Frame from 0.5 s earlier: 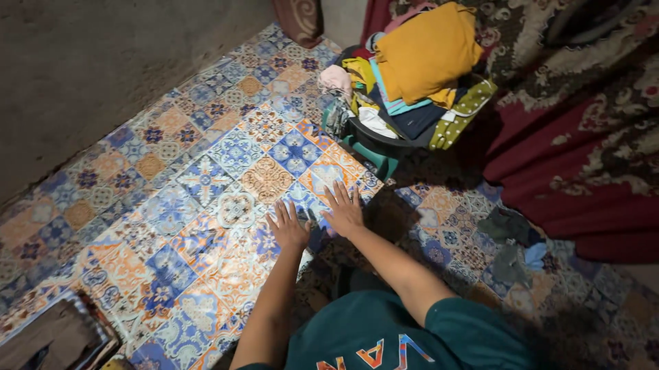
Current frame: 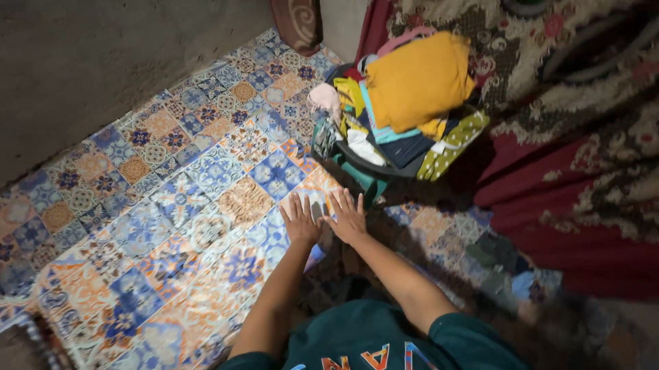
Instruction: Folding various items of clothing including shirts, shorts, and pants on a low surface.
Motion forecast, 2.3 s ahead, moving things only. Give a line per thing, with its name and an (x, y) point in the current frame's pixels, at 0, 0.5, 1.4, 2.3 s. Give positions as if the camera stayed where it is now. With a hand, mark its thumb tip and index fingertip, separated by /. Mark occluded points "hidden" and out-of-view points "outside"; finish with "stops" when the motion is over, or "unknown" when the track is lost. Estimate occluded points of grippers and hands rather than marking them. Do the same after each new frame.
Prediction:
small pale pink garment: (324, 99) (324, 99) (328, 112) (254, 154)
left hand: (322, 218)/(304, 194) (348, 158)/(343, 144) (326, 112)/(326, 121) (243, 167)/(238, 150)
right hand: (323, 218)/(331, 190) (347, 161)/(340, 135) (343, 114)/(341, 112) (269, 172)/(267, 154)

